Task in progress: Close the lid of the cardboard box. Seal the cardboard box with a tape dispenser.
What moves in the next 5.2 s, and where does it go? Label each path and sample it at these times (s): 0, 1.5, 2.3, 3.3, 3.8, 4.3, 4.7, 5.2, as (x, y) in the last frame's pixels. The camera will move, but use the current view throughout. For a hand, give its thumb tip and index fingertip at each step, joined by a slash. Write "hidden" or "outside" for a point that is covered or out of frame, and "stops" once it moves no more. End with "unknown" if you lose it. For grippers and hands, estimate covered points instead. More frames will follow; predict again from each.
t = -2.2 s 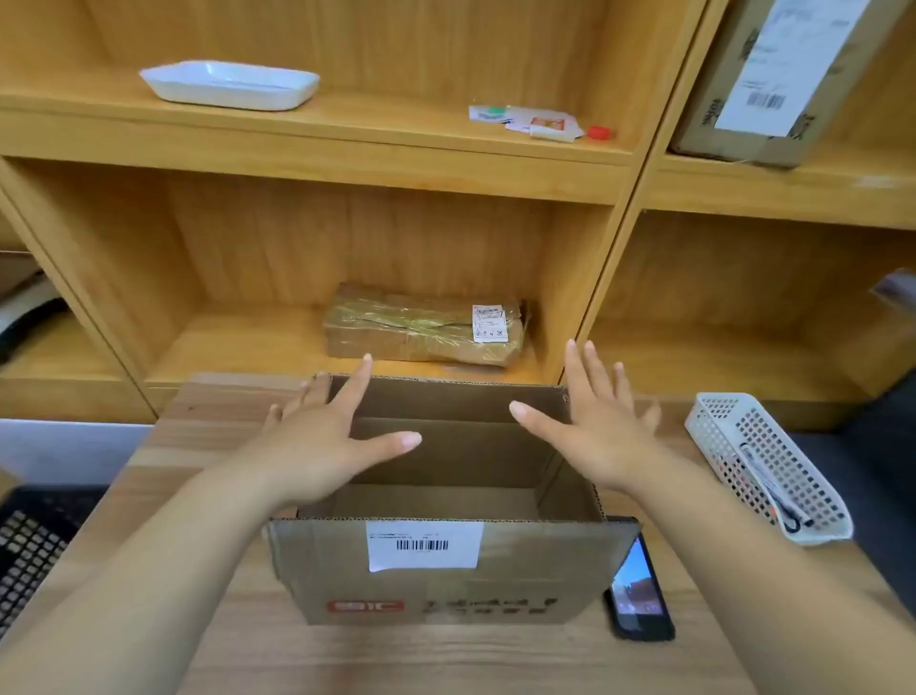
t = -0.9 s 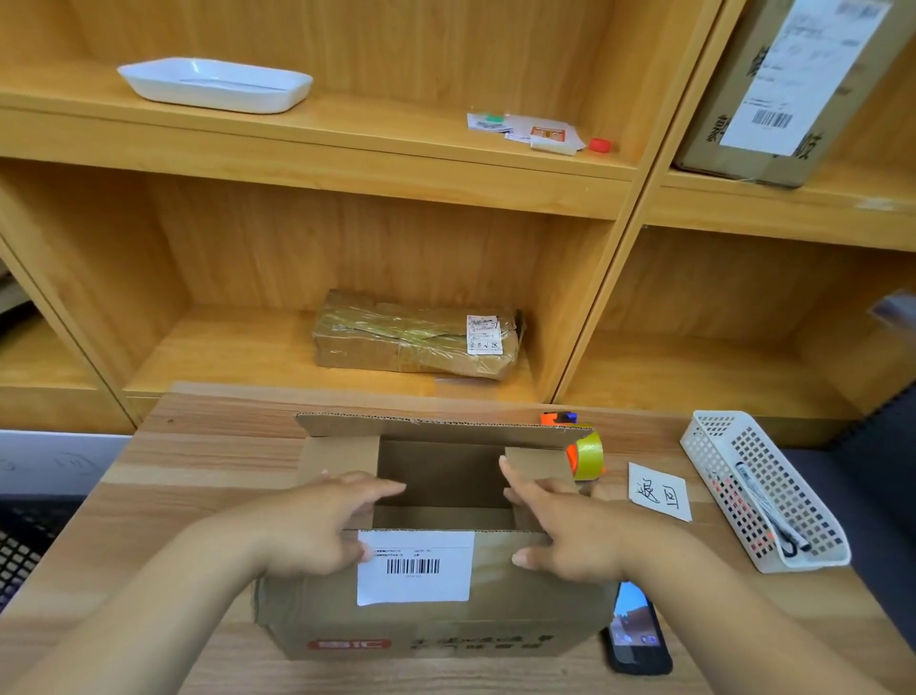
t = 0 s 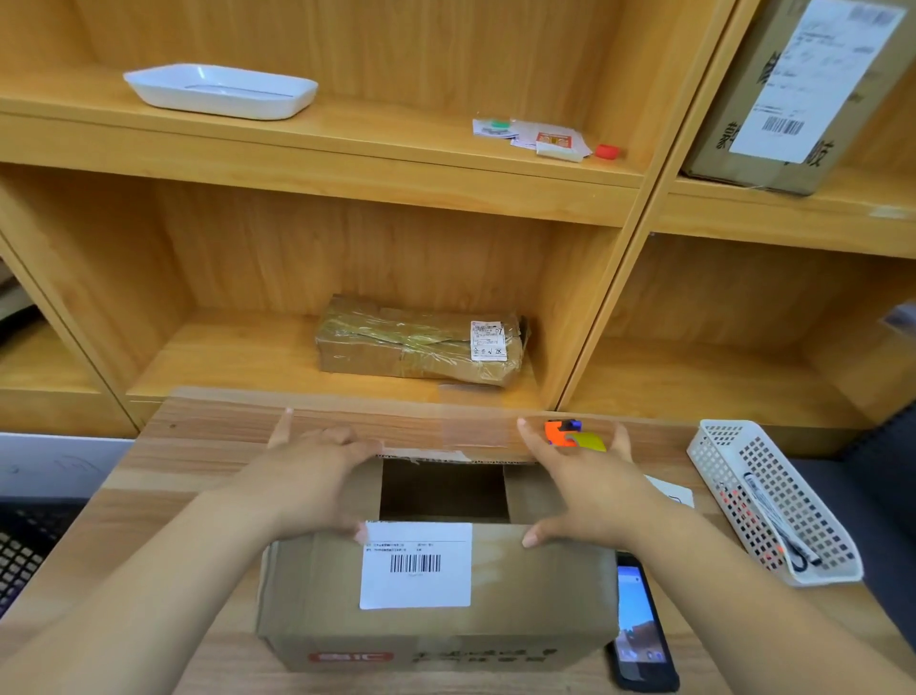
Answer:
brown cardboard box with red logo and shipping label: (441, 552) (429, 519) (443, 520) stops
blue and orange tape dispenser: (572, 437) (572, 437) (572, 437) (573, 443) (573, 429) (554, 368) (548, 351) (560, 341)
left hand: (376, 532)/(392, 429) (378, 497)/(372, 438) (515, 432)/(503, 385) (558, 420)/(539, 410) (560, 416)/(538, 421) (590, 378)/(564, 391) (585, 369)/(562, 374) (572, 362)/(553, 361)
right hand: (517, 534)/(517, 414) (468, 507)/(468, 456) (555, 432)/(578, 395) (575, 460)/(591, 454) (561, 454)/(578, 449) (531, 409)/(555, 392) (529, 408)/(555, 379) (564, 346)/(564, 359)

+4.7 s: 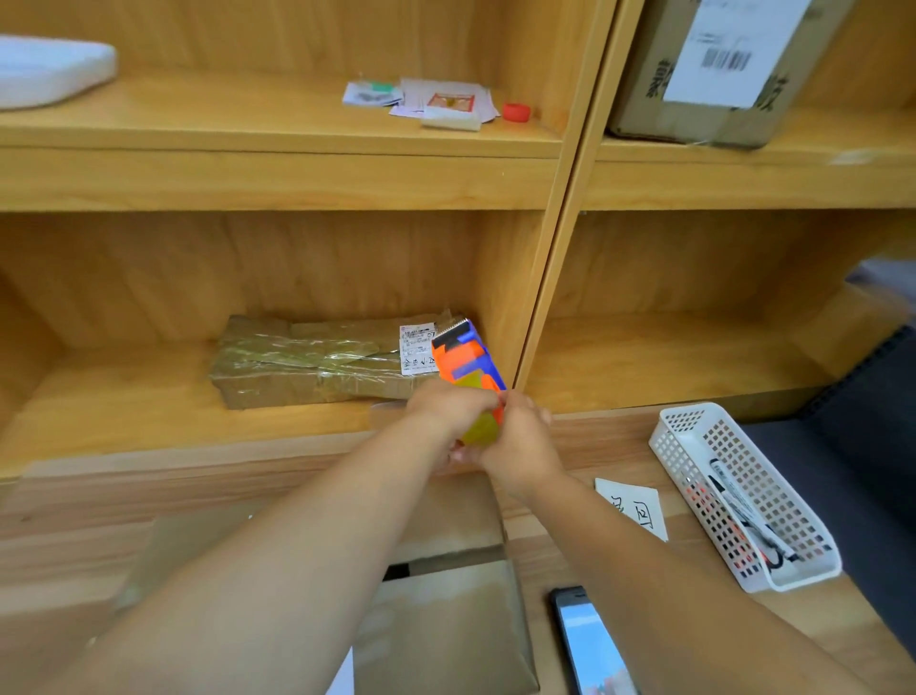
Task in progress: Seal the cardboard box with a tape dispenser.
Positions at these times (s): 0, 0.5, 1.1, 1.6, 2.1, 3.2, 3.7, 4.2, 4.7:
blue and orange tape dispenser: (471, 377) (476, 374) (501, 340) (462, 355) (361, 407) (164, 533) (157, 557) (233, 568) (264, 576)
left hand: (512, 404)/(490, 404) (491, 404)/(473, 397) (500, 405)/(483, 381) (371, 300)/(387, 346) (193, 340)/(232, 379) (46, 546)/(48, 554) (66, 542)/(67, 554) (36, 596)/(56, 603) (58, 613)/(87, 615)
right hand: (456, 451)/(486, 406) (483, 378)/(483, 397) (512, 379)/(513, 373) (486, 395)/(493, 354) (410, 399)/(402, 357) (240, 540)/(161, 450) (226, 578)/(158, 491) (301, 586)/(220, 517) (322, 598)/(250, 539)

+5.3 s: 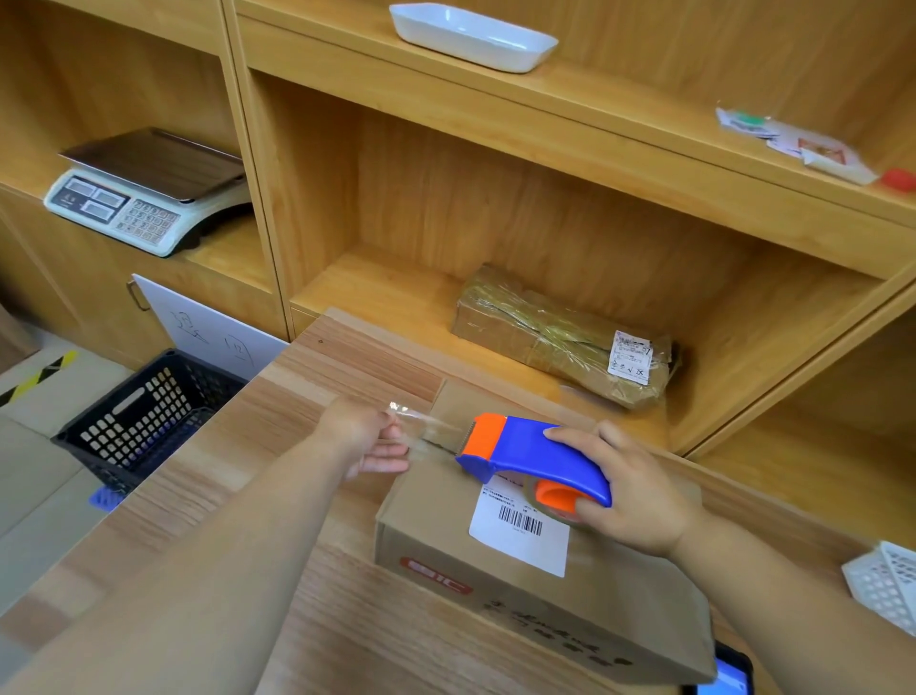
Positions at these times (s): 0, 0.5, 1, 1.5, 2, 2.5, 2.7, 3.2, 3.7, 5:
blue and orange tape dispenser: (538, 461) (529, 460) (522, 459) (520, 459) (516, 459) (515, 461) (515, 462) (520, 458) (548, 467) (568, 476)
left hand: (391, 417)/(401, 427) (391, 414)/(399, 426) (385, 421)/(396, 430) (389, 426)/(396, 434) (408, 445)/(408, 452) (401, 459)/(396, 443) (405, 432)/(422, 430) (438, 418)/(428, 425) (436, 418)/(434, 430) (483, 443)/(486, 399)
right hand: (570, 499)/(541, 425) (546, 495)/(534, 422) (540, 493)/(526, 421) (535, 492)/(522, 421) (539, 491)/(518, 421) (534, 492)/(517, 419) (536, 489)/(517, 419) (537, 484)/(509, 413) (563, 494)/(536, 424) (566, 501)/(549, 438)

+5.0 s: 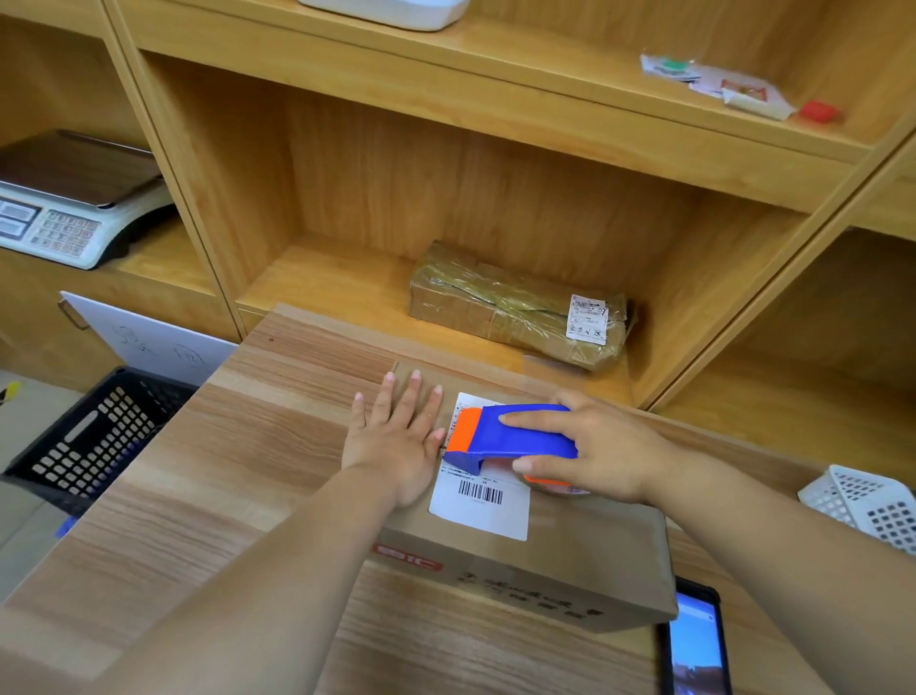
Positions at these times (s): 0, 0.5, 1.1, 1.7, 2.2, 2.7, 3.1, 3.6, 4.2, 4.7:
brown cardboard box with red logo and shipping label: (512, 502) (512, 502) (486, 491) (469, 488) (466, 486) (437, 478) (425, 475) (422, 472) stops
blue and orange tape dispenser: (517, 443) (534, 446) (540, 445) (525, 440) (543, 442) (530, 437) (504, 433) (524, 435) (544, 439) (548, 439)
left hand: (437, 421)/(436, 377) (435, 422)/(432, 377) (415, 418)/(408, 371) (433, 409)/(421, 364) (432, 411)/(419, 365) (406, 404)/(397, 359) (413, 391)/(403, 349) (433, 406)/(423, 362) (451, 400)/(443, 361) (469, 410)/(452, 367)
right hand: (515, 468)/(497, 408) (545, 470)/(517, 415) (553, 462)/(519, 413) (535, 457)/(501, 408) (554, 462)/(522, 411) (541, 454)/(512, 403) (501, 449)/(489, 405) (515, 445)/(491, 395) (535, 450)/(510, 399) (539, 450)/(512, 401)

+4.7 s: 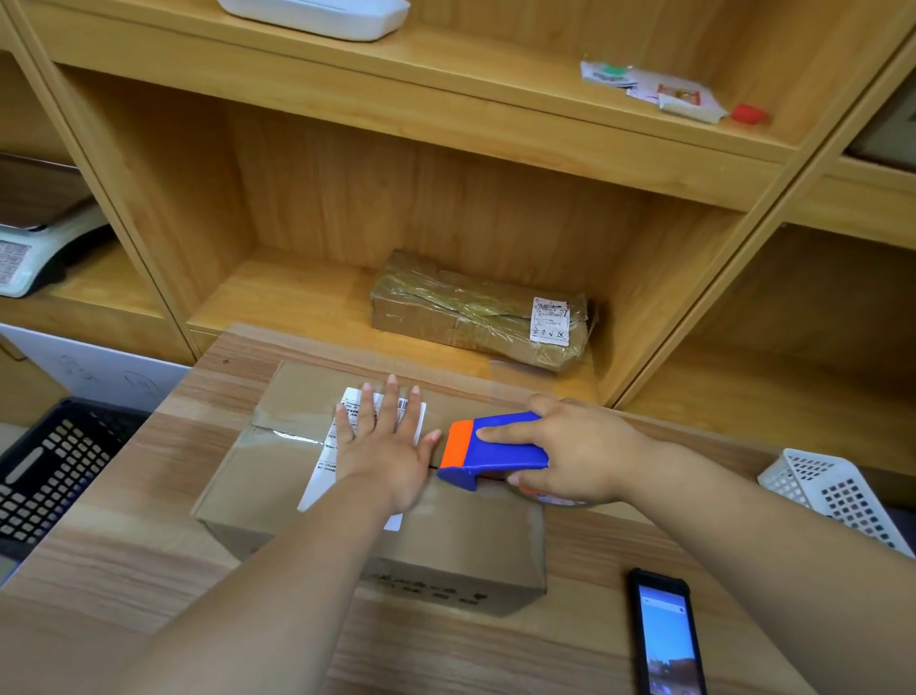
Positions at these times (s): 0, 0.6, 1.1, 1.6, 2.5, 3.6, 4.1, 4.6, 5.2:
brown cardboard box with red logo and shipping label: (381, 490) (377, 488) (348, 484) (346, 481) (347, 481) (353, 478) (365, 472) stops
blue and orange tape dispenser: (508, 450) (546, 458) (513, 456) (517, 457) (563, 470) (595, 480) (600, 484) (620, 488) (624, 487)
left hand: (431, 424)/(412, 381) (429, 425)/(411, 380) (403, 416)/(388, 372) (441, 425)/(422, 380) (440, 423)/(422, 380) (482, 431)/(462, 386) (522, 440)/(494, 395) stops
right hand: (499, 462)/(471, 413) (538, 471)/(508, 421) (505, 466)/(474, 418) (511, 474)/(481, 422) (561, 490)/(531, 433) (591, 499)/(560, 441) (598, 500)/(569, 444) (621, 510)/(592, 450) (626, 513)/(597, 455)

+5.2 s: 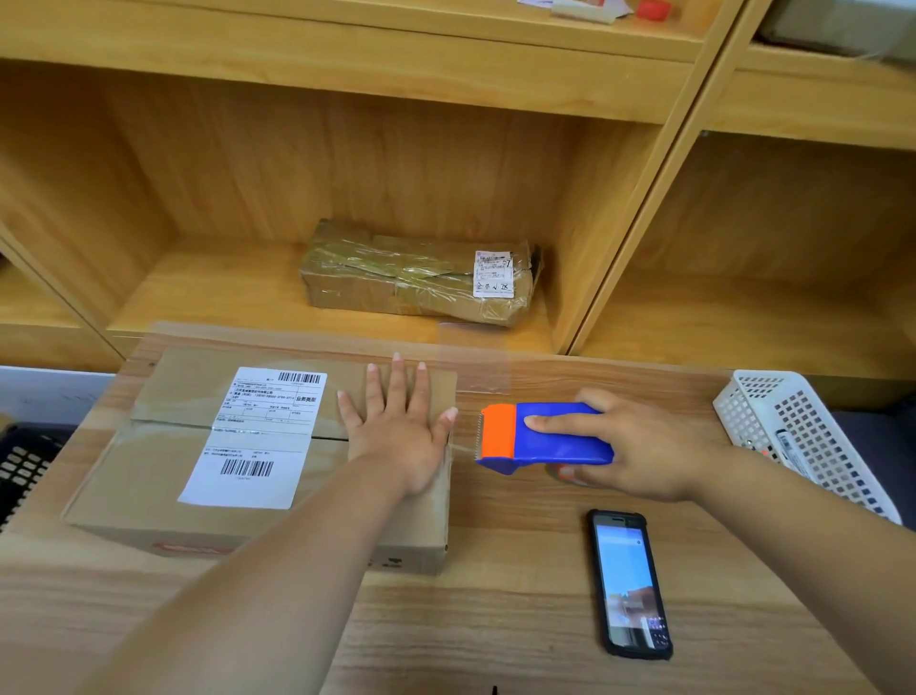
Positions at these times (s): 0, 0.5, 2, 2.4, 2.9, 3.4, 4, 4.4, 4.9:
blue and orange tape dispenser: (550, 437) (547, 439) (548, 411) (552, 414) (547, 368) (546, 325) (561, 375) (551, 381) (544, 385)
left hand: (449, 403)/(420, 359) (449, 402)/(421, 359) (469, 424)/(420, 356) (437, 442)/(414, 354) (478, 383)/(448, 364) (519, 328)/(520, 340) (552, 351)/(553, 360) (546, 373)/(548, 373) (546, 383)/(537, 381)
right hand: (555, 463)/(520, 408) (554, 467)/(519, 411) (542, 422)/(525, 373) (550, 440)/(543, 365) (553, 392)/(574, 341) (554, 337)/(569, 312) (577, 360)/(565, 363) (568, 386)/(555, 377) (559, 397)/(550, 393)

